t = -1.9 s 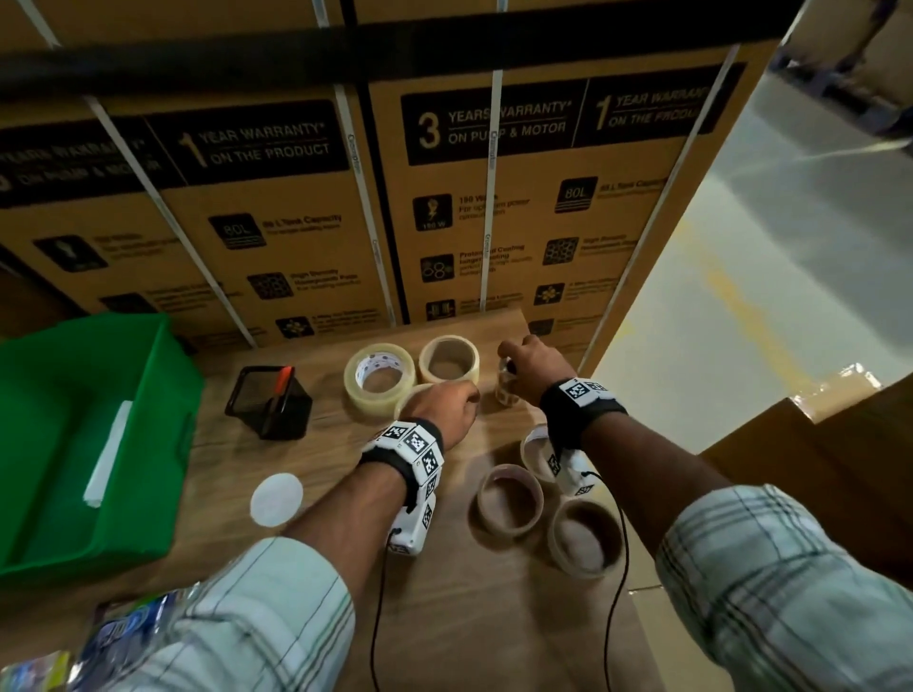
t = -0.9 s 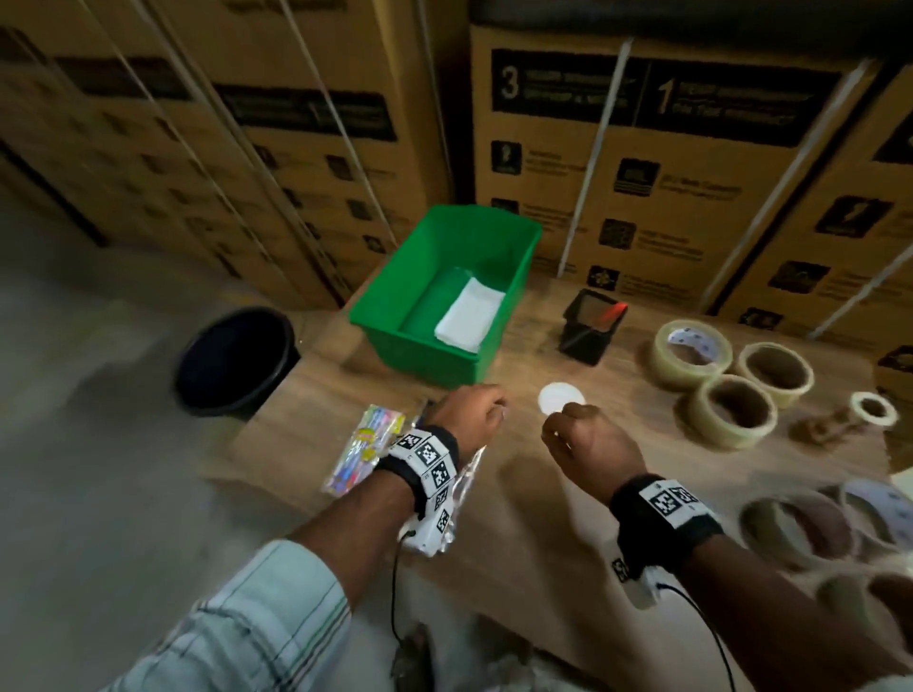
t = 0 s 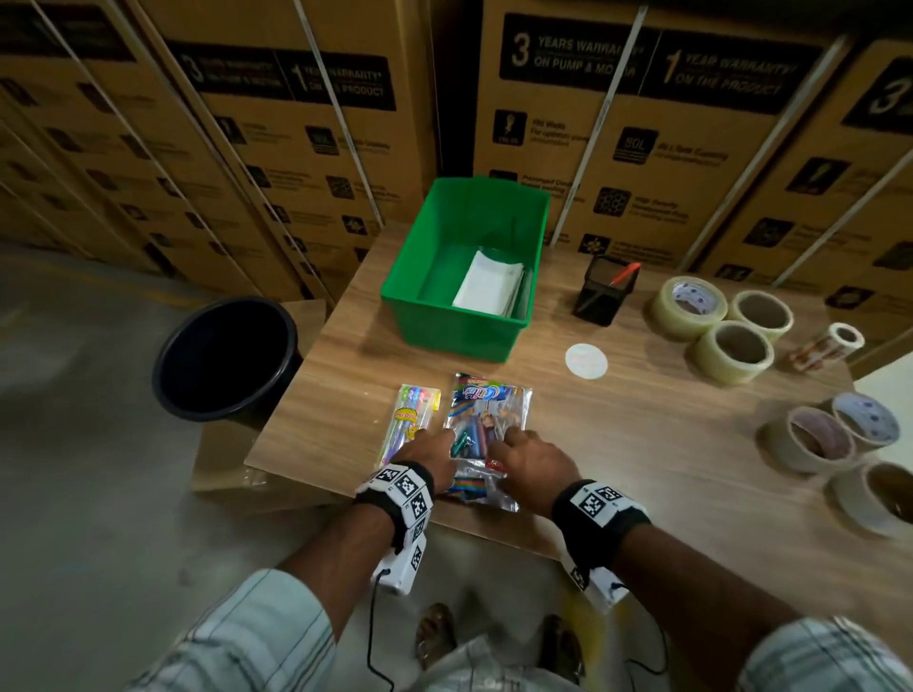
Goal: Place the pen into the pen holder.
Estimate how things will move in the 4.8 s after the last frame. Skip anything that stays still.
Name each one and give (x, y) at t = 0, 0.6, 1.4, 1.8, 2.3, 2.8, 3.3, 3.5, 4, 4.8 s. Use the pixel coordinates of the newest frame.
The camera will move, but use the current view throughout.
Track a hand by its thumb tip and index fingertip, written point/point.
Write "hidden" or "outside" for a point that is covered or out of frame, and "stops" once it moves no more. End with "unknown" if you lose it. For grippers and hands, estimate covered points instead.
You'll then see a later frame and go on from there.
large shiny pen packet: (485, 432) (503, 420) (618, 385) (622, 373) (604, 345) (620, 360) (627, 372) (630, 356) (621, 365) (649, 305)
left hand: (451, 461)/(451, 441) (483, 434)/(489, 425) (639, 332)/(624, 364) (650, 336)/(640, 350) (607, 312)/(606, 317) (640, 307)/(633, 320) (653, 317)/(648, 329) (655, 307)/(651, 317) (647, 318)/(640, 325) (664, 350)/(637, 261)
right hand: (503, 481)/(489, 435) (529, 498)/(519, 443) (638, 378)/(665, 389) (641, 368)/(663, 377) (634, 322)/(646, 337) (647, 331)/(643, 336) (680, 350)/(673, 350) (667, 324)/(657, 326) (663, 340)/(655, 334) (694, 302)/(690, 309)

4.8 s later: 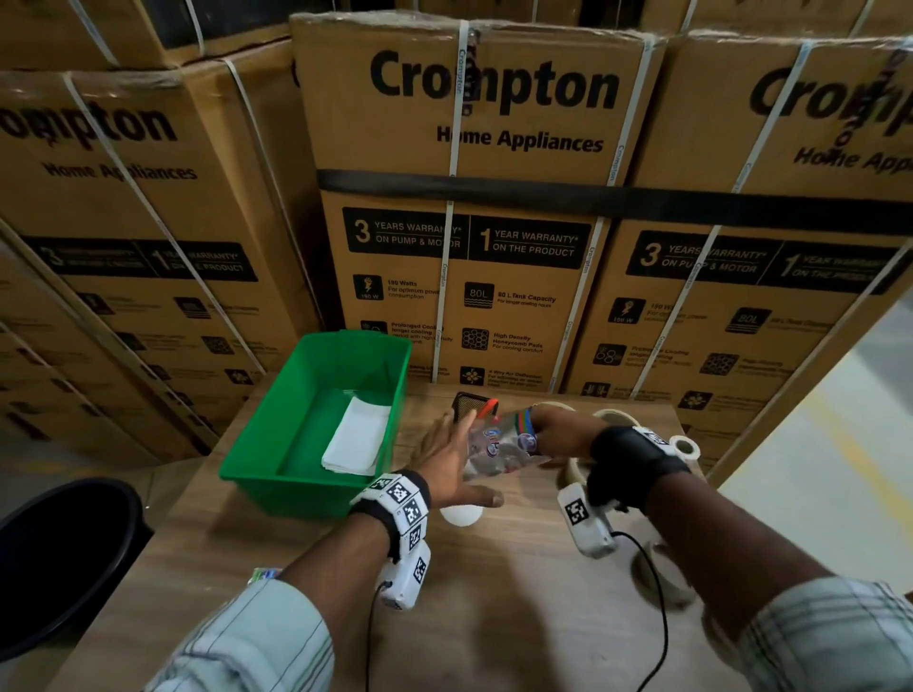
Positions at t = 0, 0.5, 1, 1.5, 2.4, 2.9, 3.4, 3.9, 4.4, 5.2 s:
large shiny pen packet: (496, 447) (497, 458) (487, 449) (463, 452) (442, 446) (441, 453) (450, 450) (453, 433) (471, 414) (464, 415)
bunch of pens with orange and blue caps: (525, 422) (516, 437) (496, 421) (519, 386) (482, 386) (478, 397) (486, 401) stops
left hand: (502, 502)/(473, 409) (484, 488)/(485, 440) (478, 481)/(472, 446) (469, 485)/(450, 448) (452, 477)/(437, 449) (449, 479)/(436, 454) (456, 478)/(443, 452) (461, 461)/(445, 432) (478, 444)/(457, 409) (447, 431)/(443, 397)
right hand: (521, 448)/(517, 457) (522, 468)/(509, 467) (508, 438)/(500, 443) (545, 375)/(541, 374) (486, 379)/(484, 377) (485, 395)/(481, 390) (487, 405)/(483, 372) (483, 385)/(477, 365) (495, 379)/(499, 396) (473, 426)/(466, 422)

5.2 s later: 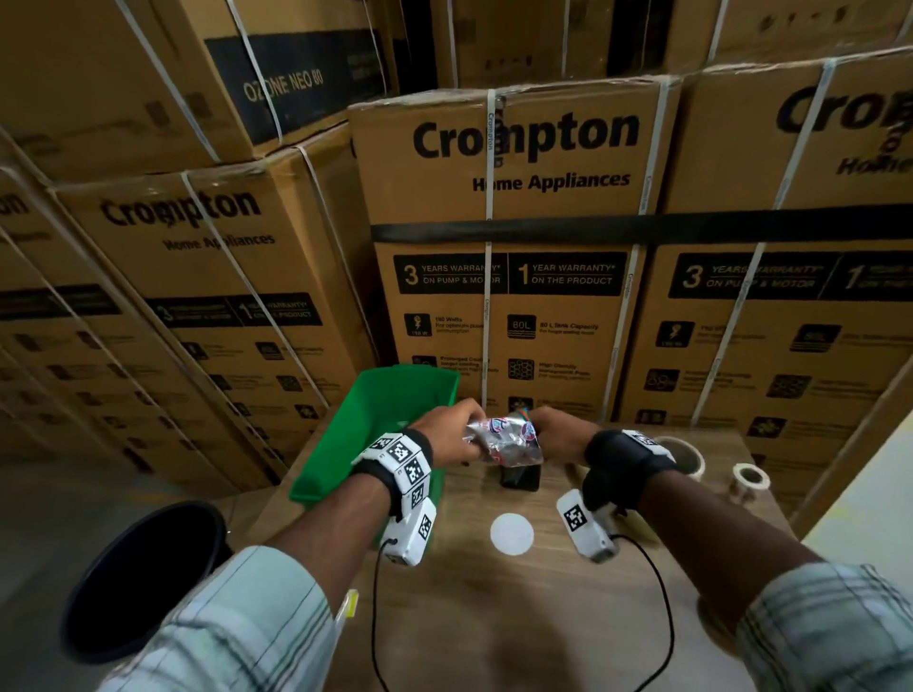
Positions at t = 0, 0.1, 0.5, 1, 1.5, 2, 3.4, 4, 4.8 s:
large shiny pen packet: (505, 439) (502, 438) (496, 437) (486, 448) (496, 459) (482, 457) (472, 461) (503, 422) (543, 463)
bunch of pens with red and teal caps: hidden hidden hidden (534, 407) (554, 391) (565, 373) (534, 430) hidden hidden
left hand: (489, 454)/(485, 423) (495, 452)/(486, 422) (494, 439)/(485, 418) (487, 453)/(482, 433) (500, 466)/(493, 438) (488, 456)/(480, 441) (476, 453)/(468, 442) (493, 436)/(487, 409) (531, 448)/(537, 430)
right hand: (514, 450)/(508, 446) (512, 446)/(506, 443) (500, 442)/(500, 437) (533, 414)/(521, 411) (571, 376)/(562, 376) (585, 355)/(580, 356) (543, 422)/(537, 417) (536, 402)/(528, 405) (568, 475)/(557, 474)

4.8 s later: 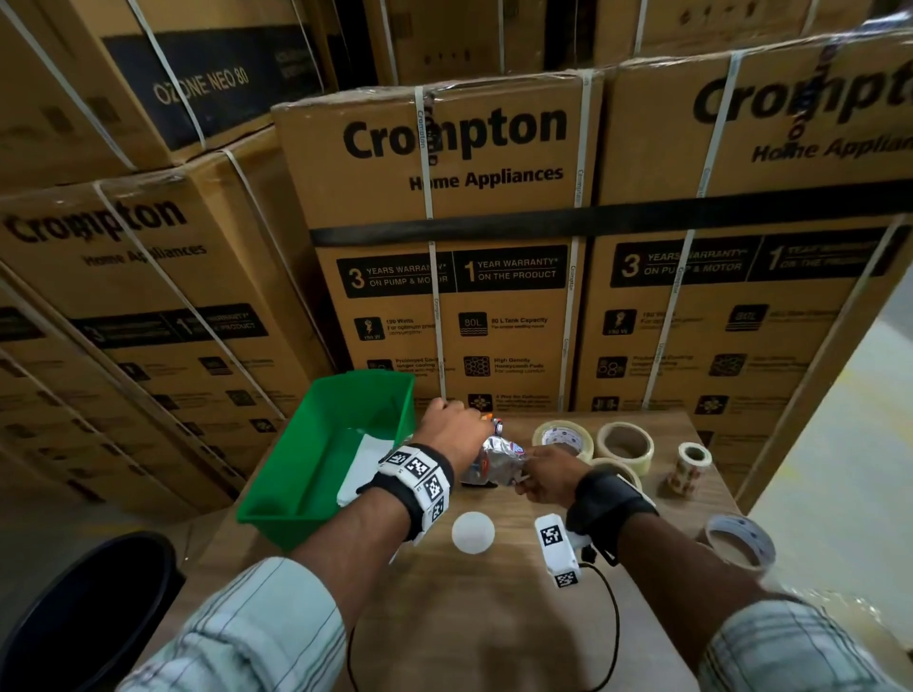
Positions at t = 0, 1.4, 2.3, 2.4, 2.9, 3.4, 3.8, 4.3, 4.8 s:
large shiny pen packet: (494, 461) (471, 454) (430, 454) (431, 459) (436, 473) (476, 488) (517, 541) (628, 580) (671, 596)
single pen with blue cap: hidden (506, 452) (490, 399) (484, 407) (476, 421) hidden hidden hidden hidden
left hand: (479, 447)/(485, 428) (448, 448)/(462, 430) (403, 434)/(405, 428) (401, 439)/(401, 435) (405, 450)/(409, 446) (434, 491)/(431, 491) (461, 510)/(463, 517) (549, 558)/(564, 517) (630, 657)/(627, 600)
right hand: (520, 469)/(509, 469) (521, 461)/(515, 460) (495, 389)/(495, 388) (487, 397)/(486, 397) (459, 432)/(454, 390) (492, 444)/(502, 444) (562, 517)/(573, 521) (703, 613)/(700, 587) (731, 679)/(725, 663)

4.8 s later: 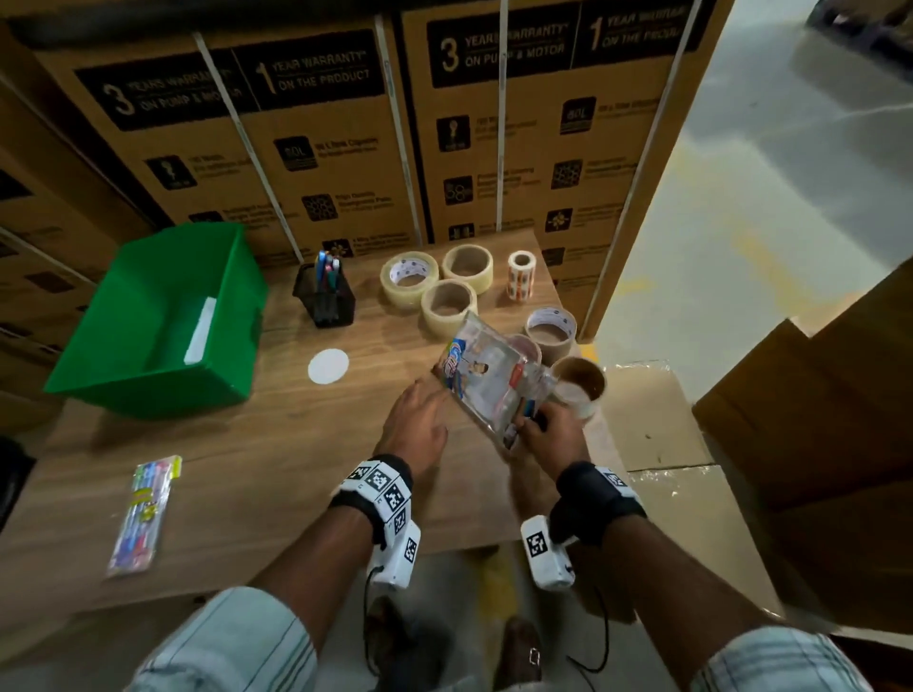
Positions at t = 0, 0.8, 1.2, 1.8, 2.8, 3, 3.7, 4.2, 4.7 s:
large shiny pen packet: (494, 380) (461, 412) stops
narrow pen packet with yellow top: (144, 514) (144, 514) (172, 482) (213, 489) (235, 485) (262, 468) (309, 408) (299, 417) (289, 412)
left hand: (443, 425)/(445, 385) (301, 474)/(306, 443) (126, 529)/(132, 502) (154, 515)/(124, 486) (189, 486)/(193, 478) (221, 467)/(227, 464) (307, 417)/(310, 411) (290, 422)/(290, 416) (273, 430)/(270, 422)
right hand: (521, 423)/(520, 414) (364, 471)/(361, 452) (210, 540)/(203, 528) (157, 526)/(165, 508) (215, 481)/(221, 467) (225, 483)/(228, 469) (302, 438)/(305, 432) (298, 427)/(290, 412) (287, 426)/(285, 415)

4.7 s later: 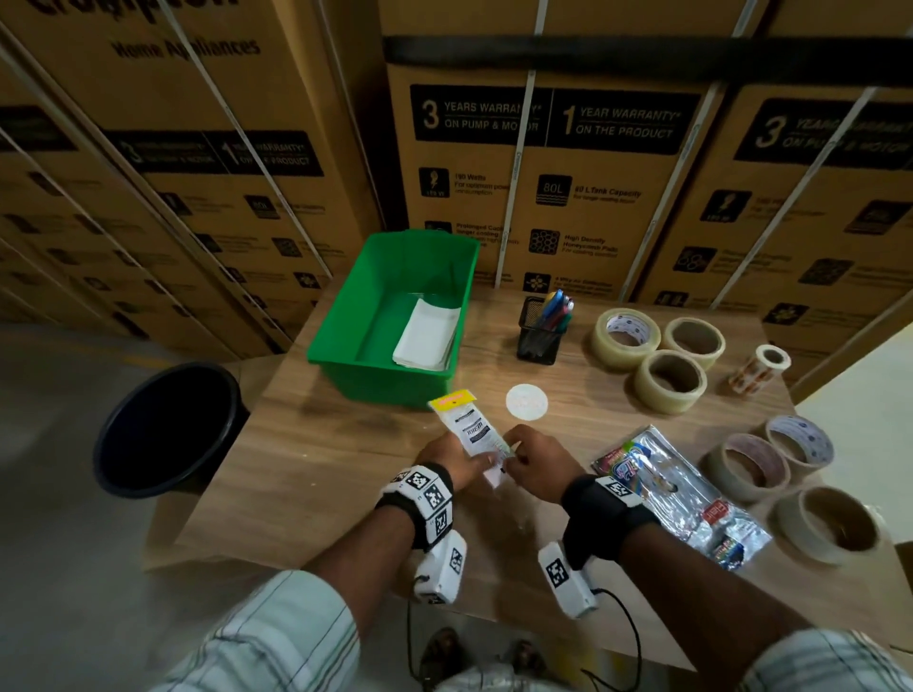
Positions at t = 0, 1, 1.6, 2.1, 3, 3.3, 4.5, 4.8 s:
narrow pen packet with yellow top: (472, 432) (516, 403) (480, 426) (519, 416) (533, 402) (549, 394) (531, 380) (528, 378)
bunch of green and purple pens: hidden hidden hidden hidden (566, 405) (586, 377) (555, 293) (543, 299)
left hand: (498, 460)/(483, 446) (509, 433)/(501, 399) (495, 435)/(511, 410) (527, 425)/(541, 401) (512, 422)/(517, 396) (530, 413)/(527, 381) (519, 410)/(514, 386) (520, 410)/(515, 386)
right hand: (512, 461)/(506, 447) (549, 397)/(539, 388) (541, 439)/(540, 435) (572, 426)/(568, 425) (592, 403)/(587, 400) (614, 363)/(613, 363) (568, 269)/(571, 267) (550, 275)/(547, 279)

